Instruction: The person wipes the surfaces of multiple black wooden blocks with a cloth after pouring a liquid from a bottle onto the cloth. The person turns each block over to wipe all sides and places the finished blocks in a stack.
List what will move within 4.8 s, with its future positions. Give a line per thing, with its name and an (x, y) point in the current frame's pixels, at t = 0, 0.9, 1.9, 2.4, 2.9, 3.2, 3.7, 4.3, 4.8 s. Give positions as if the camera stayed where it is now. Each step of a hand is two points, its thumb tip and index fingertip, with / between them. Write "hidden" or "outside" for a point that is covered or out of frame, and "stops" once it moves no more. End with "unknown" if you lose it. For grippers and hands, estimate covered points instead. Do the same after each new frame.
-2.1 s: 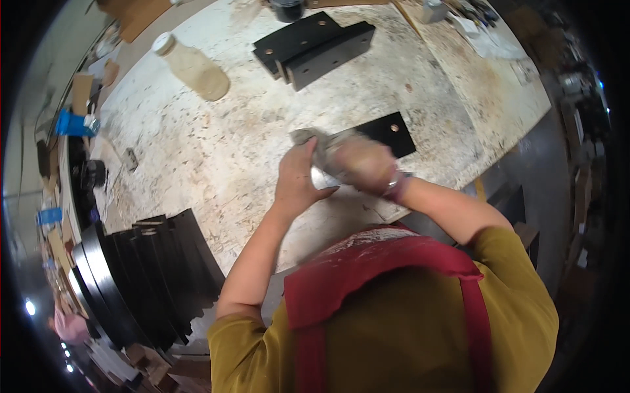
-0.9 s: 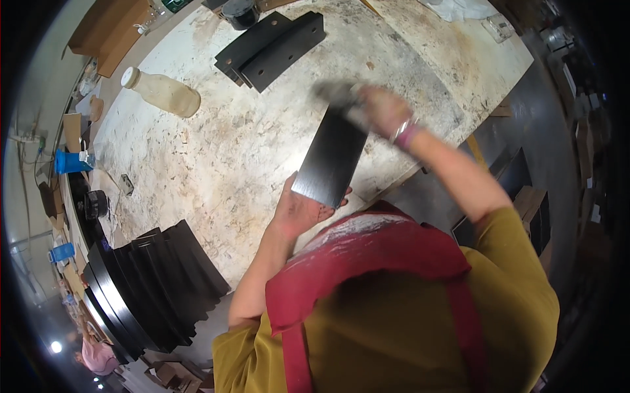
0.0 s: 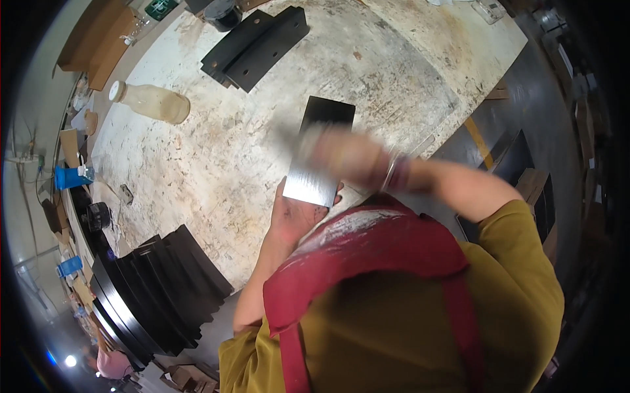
grey wiping cloth: (307, 145) (325, 107) (372, 81) (368, 76) (369, 73) (368, 81) (373, 85) (374, 66) (369, 64)
black wooden block: (320, 152) (312, 153) (315, 150) (317, 142) (95, 309) (117, 328) (108, 320) stops
black wooden block: (268, 51) (268, 51) (268, 51) (268, 51) (268, 51) (268, 51) (274, 42) (300, 124) (314, 135)
left hand: (289, 174)/(324, 170) (308, 188)/(278, 165) (256, 159)/(243, 144) (338, 160)/(312, 129) (109, 302)/(84, 302) (107, 298)/(89, 293) (255, 74)/(238, 60) (282, 155)/(248, 135) (302, 184)/(267, 149)
right hand: (309, 164)/(307, 154) (336, 128)/(328, 119) (374, 83)/(371, 68) (378, 79)/(380, 62) (381, 75)/(380, 60) (379, 87)/(381, 69) (383, 95)/(387, 80) (382, 69)/(383, 53) (374, 79)/(372, 67)

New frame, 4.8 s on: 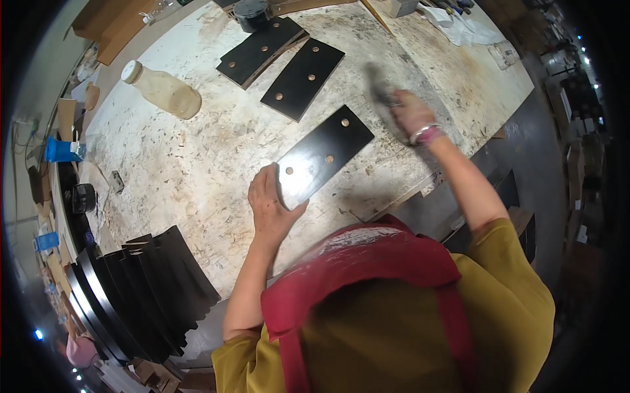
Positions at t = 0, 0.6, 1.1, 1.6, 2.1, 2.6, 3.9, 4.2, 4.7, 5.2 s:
grey wiping cloth: (386, 96) (352, 124) (303, 171) (403, 124) (331, 137) (338, 139) (397, 124) (293, 171) (385, 108) (376, 120)
black wooden block: (323, 157) (348, 170) (357, 160) (353, 165) (349, 169) (339, 181) (344, 170) (343, 167) (341, 170) (347, 187)
left hand: (302, 203)/(275, 164) (328, 205)/(301, 161) (327, 205)/(302, 160) (324, 207)/(307, 164) (313, 175)/(339, 190) (304, 180)/(341, 188) (287, 208)/(286, 213) (322, 216)/(300, 173) (355, 185)/(336, 139) (369, 206)/(369, 171)
right hand: (388, 111)/(387, 99) (353, 148)/(352, 143) (333, 180)/(329, 173) (403, 141)/(407, 128) (357, 177)/(355, 157) (356, 132)/(356, 121) (401, 126)/(403, 108) (322, 168)/(320, 156) (395, 114)/(399, 99) (382, 131)/(381, 114)

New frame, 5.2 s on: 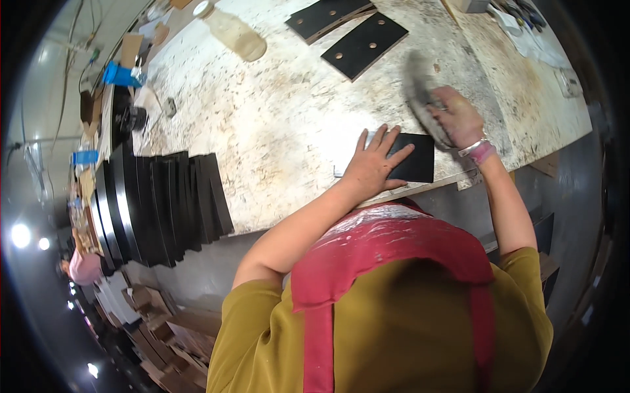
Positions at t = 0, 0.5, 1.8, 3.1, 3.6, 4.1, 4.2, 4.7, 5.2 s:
grey wiping cloth: (425, 98) (295, 139) (302, 154) (294, 152) (288, 133) (296, 159) (294, 162) (450, 66) (395, 47)
black wooden block: (386, 157) (388, 160) (378, 156) (373, 149) (371, 149) (372, 148) (372, 146) (369, 140) (373, 122)
left hand: (403, 182)/(409, 146) (412, 183)/(414, 149) (399, 178)/(399, 149) (397, 167)/(391, 136) (399, 169)/(397, 140) (396, 167)/(396, 146) (398, 167)/(398, 144) (382, 160)/(377, 119) (339, 103)/(400, 115)
right hand: (430, 110)/(431, 93) (317, 147)/(312, 142) (317, 152)/(311, 150) (314, 152)/(310, 152) (307, 139)/(303, 136) (313, 162)/(307, 161) (313, 160)/(307, 160) (468, 69)/(464, 43) (412, 75)/(411, 56)

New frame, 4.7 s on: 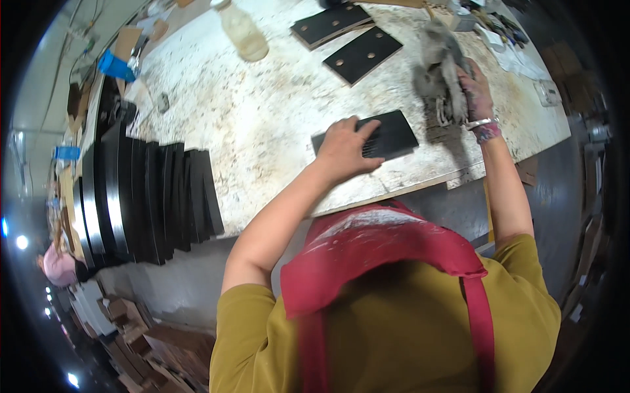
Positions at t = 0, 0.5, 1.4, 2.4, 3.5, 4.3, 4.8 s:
grey wiping cloth: (443, 77) (401, 54) (420, 106) (337, 103) (329, 111) (379, 71) (443, 78)
black wooden block: (366, 140) (368, 123) (86, 209) stops
black wooden block: (363, 55) (363, 55) (363, 55) (381, 105) (374, 110) (370, 114) (377, 105)
left hand: (379, 159)/(374, 121) (349, 98)/(400, 115) (123, 169)/(104, 164) (356, 149)/(336, 107) (358, 148)/(337, 106) (355, 148)/(331, 103) (342, 124)/(343, 128)
right hand: (460, 79)/(456, 57) (413, 80)/(413, 63) (427, 112)/(428, 99) (359, 106)/(353, 91) (355, 113)/(350, 107) (373, 87)/(375, 81) (442, 71)/(449, 62)

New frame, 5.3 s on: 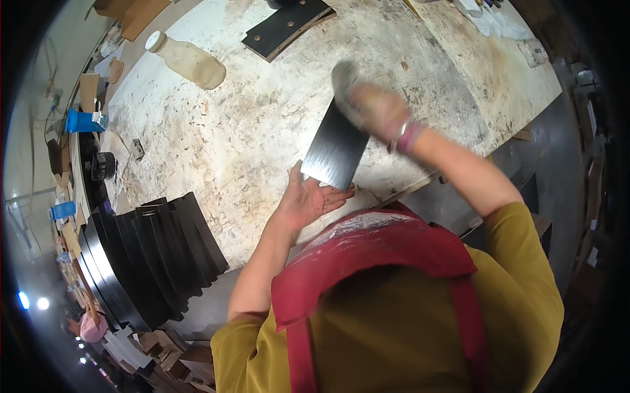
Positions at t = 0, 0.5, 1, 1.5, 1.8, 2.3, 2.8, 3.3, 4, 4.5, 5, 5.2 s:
grey wiping cloth: (348, 90) (326, 139) (348, 74) (379, 70) (384, 61) (373, 63) (371, 70) (375, 75) (432, 88) (338, 117) (316, 132) (313, 130)
black wooden block: (338, 144) (344, 131) (334, 139) (321, 137) (166, 172) (97, 301) (90, 283) stops
black wooden block: (286, 27) (286, 27) (286, 27) (286, 27) (286, 27) (286, 27) (286, 27) (301, 32) (363, 135) (361, 134) (369, 132) (372, 132)
black wooden block: hidden hidden hidden hidden hidden hidden hidden (306, 40) (314, 73) stops
left hand: (298, 157)/(341, 167) (301, 158)/(345, 166) (283, 164)/(323, 179) (333, 167)/(310, 129) (199, 236)/(129, 205) (95, 288)/(83, 290) (273, 63)/(249, 35) (298, 64)/(277, 28) (362, 175)/(344, 122) (337, 179)/(308, 138) (341, 181)/(319, 134) (341, 180)/(320, 136)
right hand: (344, 112)/(342, 106) (349, 126)/(338, 114) (352, 82)/(354, 71) (383, 71)/(385, 56) (391, 66)/(392, 53) (387, 67)/(389, 55) (380, 76)/(385, 67) (384, 84)/(392, 73) (449, 97)/(449, 79) (347, 139)/(346, 129) (336, 148)/(331, 140) (334, 143)/(334, 129)

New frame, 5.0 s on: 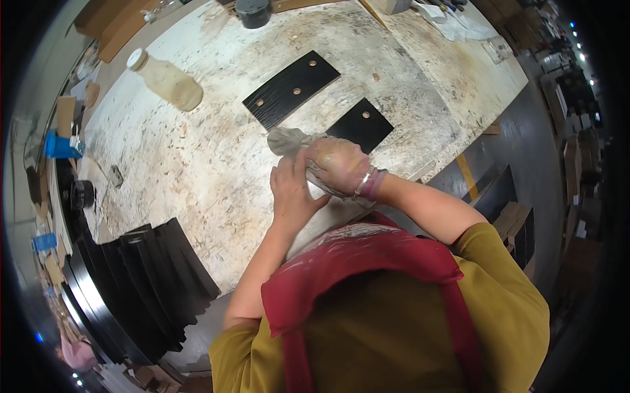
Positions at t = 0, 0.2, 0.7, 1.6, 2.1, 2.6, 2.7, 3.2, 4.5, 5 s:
grey wiping cloth: (297, 147) (295, 146) (372, 87) (366, 82) (296, 152) (417, 97) (435, 99) (371, 100) (375, 114) (402, 112)
black wooden block: (348, 143) (351, 143) (346, 146) (348, 148) (350, 145) (360, 142) (363, 140) (345, 159) (335, 158) (334, 145)
left hand: (324, 195)/(301, 149) (324, 194)/(302, 152) (324, 191)/(307, 154) (323, 194)/(306, 153) (323, 197)/(303, 157) (342, 184)/(334, 144) (350, 164)/(351, 148) (310, 167)/(350, 176) (314, 183)/(315, 181) (321, 172)/(290, 143)
right hand: (318, 161)/(312, 155) (316, 156)/(314, 144) (375, 95)/(373, 86) (380, 91)/(371, 80) (333, 153)/(330, 145) (424, 98)/(429, 87) (440, 94)/(441, 82) (371, 108)/(370, 108) (378, 133)/(376, 124) (399, 116)/(400, 103)

